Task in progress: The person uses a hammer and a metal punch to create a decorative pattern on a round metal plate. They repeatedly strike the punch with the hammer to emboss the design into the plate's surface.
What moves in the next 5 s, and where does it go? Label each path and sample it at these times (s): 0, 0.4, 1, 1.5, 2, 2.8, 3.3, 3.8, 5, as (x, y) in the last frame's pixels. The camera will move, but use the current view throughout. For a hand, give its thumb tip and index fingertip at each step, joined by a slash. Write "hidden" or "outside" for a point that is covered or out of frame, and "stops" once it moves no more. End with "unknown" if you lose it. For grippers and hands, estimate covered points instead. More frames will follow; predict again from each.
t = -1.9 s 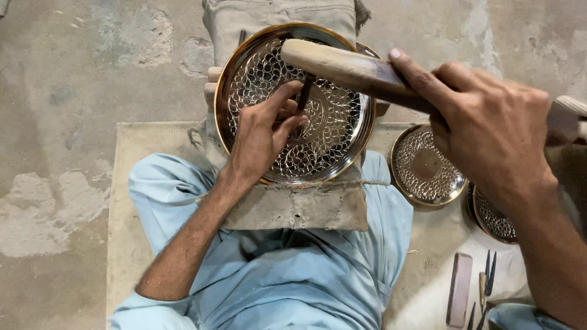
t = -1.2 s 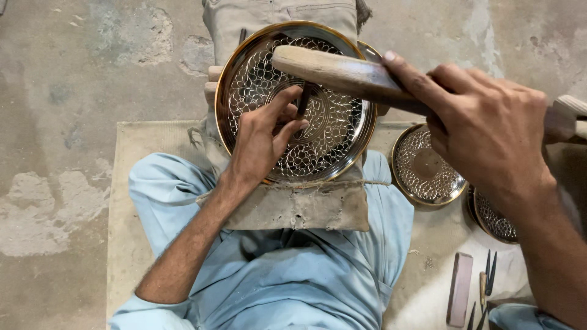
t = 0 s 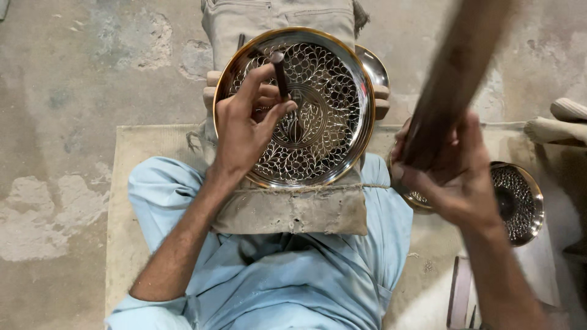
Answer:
wooden mallet stick: (451, 78) (418, 93) (427, 63) (409, 74) (394, 91) (395, 119) (383, 159) (397, 153) (431, 121)
dark metal punch: (284, 92) (303, 92) (307, 95) (308, 95) (310, 98) (322, 109) (336, 136) (338, 125) (328, 112)
left hand: (290, 96)/(281, 69) (299, 101)/(304, 75) (303, 108)/(310, 78) (304, 109)/(311, 80) (302, 111)/(314, 81) (312, 122)/(333, 95) (313, 124)/(351, 123) (315, 122)/(349, 111) (308, 120)/(335, 99)
right hand: (405, 173)/(436, 117) (377, 167)/(388, 142) (432, 124)/(443, 56) (430, 121)/(424, 61) (430, 133)/(425, 79) (407, 162)/(428, 119) (386, 186)/(404, 169) (394, 183)/(418, 157) (410, 160)/(427, 124)

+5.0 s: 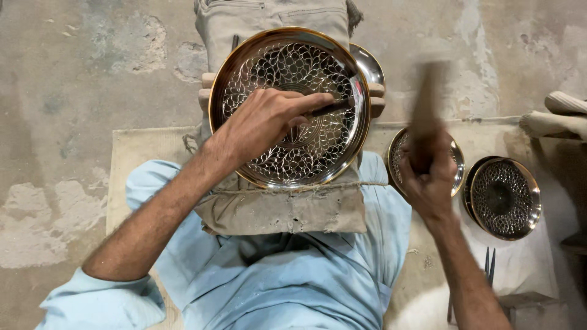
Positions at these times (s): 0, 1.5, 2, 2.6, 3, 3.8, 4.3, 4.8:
wooden mallet stick: (426, 117) (419, 89) (416, 71) (375, 85) (399, 94) (419, 77) (434, 138) (415, 183)
dark metal punch: (323, 110) (314, 109) (306, 103) (299, 100) (303, 104) (308, 106) (327, 122) (330, 144)
left hand: (304, 119)/(330, 97) (303, 125)/(322, 97) (296, 116)/(310, 90) (297, 114)/(301, 84) (297, 119)/(305, 89) (300, 119)/(314, 90) (308, 128)/(335, 110) (304, 130)/(345, 134)
right hand: (407, 157)/(422, 121) (417, 145)/(449, 97) (419, 139)/(430, 80) (425, 120)/(409, 62) (417, 144)/(417, 82) (412, 146)/(431, 106) (390, 175)/(423, 149) (375, 183)/(394, 172)

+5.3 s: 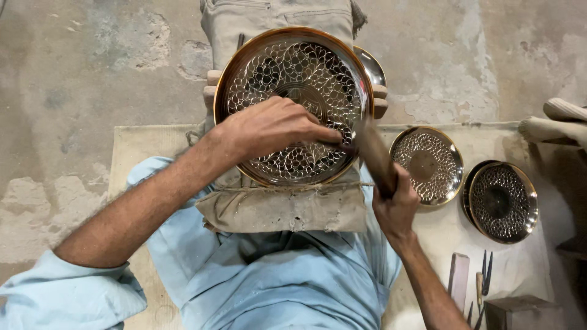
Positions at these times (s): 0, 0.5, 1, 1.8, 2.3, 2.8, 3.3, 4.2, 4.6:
wooden mallet stick: (377, 158) (391, 106) (398, 65) (377, 92) (389, 86) (383, 105) (408, 144) (399, 155) (426, 181)
dark metal punch: (328, 141) (299, 106) (302, 103) (305, 105) (305, 106) (309, 116) (326, 132) (331, 133) (337, 147)
left hand: (306, 136)/(342, 134) (298, 118)/(300, 86) (299, 118)/(301, 87) (300, 120)/(307, 90) (299, 123)/(307, 92) (301, 131)/(312, 98) (305, 136)/(340, 120) (312, 138)/(345, 121) (310, 134)/(349, 133)
right hand: (380, 180)/(396, 167) (398, 157)/(417, 118) (421, 112)/(417, 57) (420, 124)/(409, 73) (422, 132)/(429, 77) (423, 145)/(423, 103) (394, 165)/(411, 151) (389, 177)/(404, 165) (388, 174)/(403, 169)

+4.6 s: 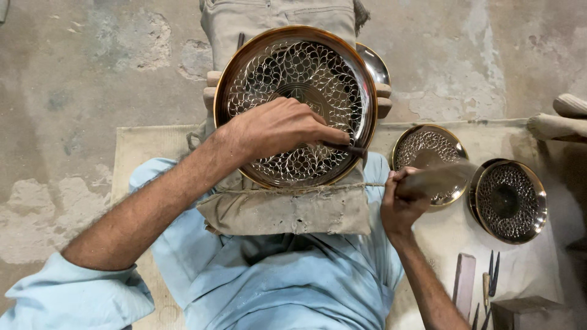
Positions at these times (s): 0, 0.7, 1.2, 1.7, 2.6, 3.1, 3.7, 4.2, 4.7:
wooden mallet stick: (431, 182) (453, 116) (430, 50) (397, 77) (396, 63) (394, 41) (402, 73) (402, 64) (426, 109)
dark metal punch: (339, 147) (322, 122) (296, 108) (282, 96) (294, 88) (291, 88) (291, 97) (312, 93) (328, 105)
left hand: (312, 134)/(352, 133) (295, 127)/(331, 110) (295, 123)/(295, 93) (287, 104)/(278, 75) (294, 99)/(294, 71) (291, 101)/(290, 71) (292, 104)/(288, 74) (307, 103)/(319, 80) (307, 111)/(337, 94)
right hand: (392, 175)/(408, 169) (407, 155)/(423, 135) (425, 107)/(438, 63) (437, 120)/(428, 67) (440, 99)/(429, 38) (426, 95)/(419, 28) (435, 95)/(413, 38) (416, 124)/(433, 66) (397, 161)/(414, 135)

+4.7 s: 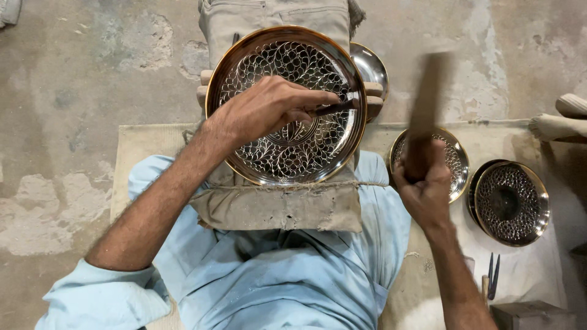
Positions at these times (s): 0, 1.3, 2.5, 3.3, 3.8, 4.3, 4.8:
wooden mallet stick: (426, 115) (388, 123) (398, 82) (362, 53) (396, 53) (385, 52) (391, 81)
dark metal punch: (328, 109) (327, 111) (278, 102) (279, 99) (298, 97) (289, 98) (308, 102)
left hand: (308, 114)/(337, 99) (310, 121)/(336, 98) (290, 108)/(277, 87) (291, 109)/(276, 84) (295, 109)/(297, 82) (295, 109)/(287, 84) (300, 115)/(311, 91)
right hand: (396, 165)/(413, 140) (408, 168)/(423, 134) (392, 148)/(419, 98) (409, 69)/(377, 16) (420, 97)/(405, 33) (419, 98)/(396, 41) (423, 134)/(412, 74)

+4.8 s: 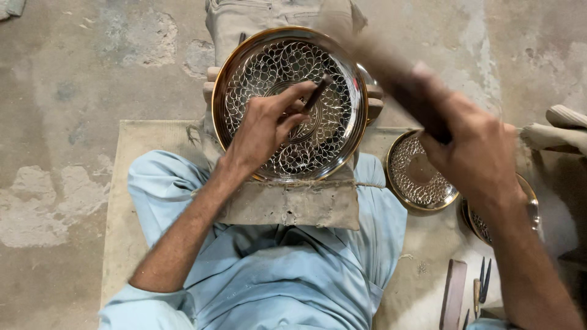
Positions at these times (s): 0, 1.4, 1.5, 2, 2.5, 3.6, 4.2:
wooden mallet stick: (396, 81) (386, 150) (399, 147) (409, 80) (395, 56) (398, 60) (389, 82)
dark metal punch: (312, 100) (325, 116) (309, 93) (299, 96) stops
left hand: (304, 113)/(316, 89) (314, 116)/(347, 110) (305, 105)/(317, 79) (297, 110)/(298, 80) (299, 110)/(291, 79) (297, 110)/(297, 82) (297, 109)/(299, 83)
right hand: (426, 134)/(418, 74) (390, 188)/(407, 160) (393, 183)/(411, 154) (416, 144)/(439, 91) (434, 98)/(414, 52) (441, 92)/(423, 34) (428, 101)/(407, 49)

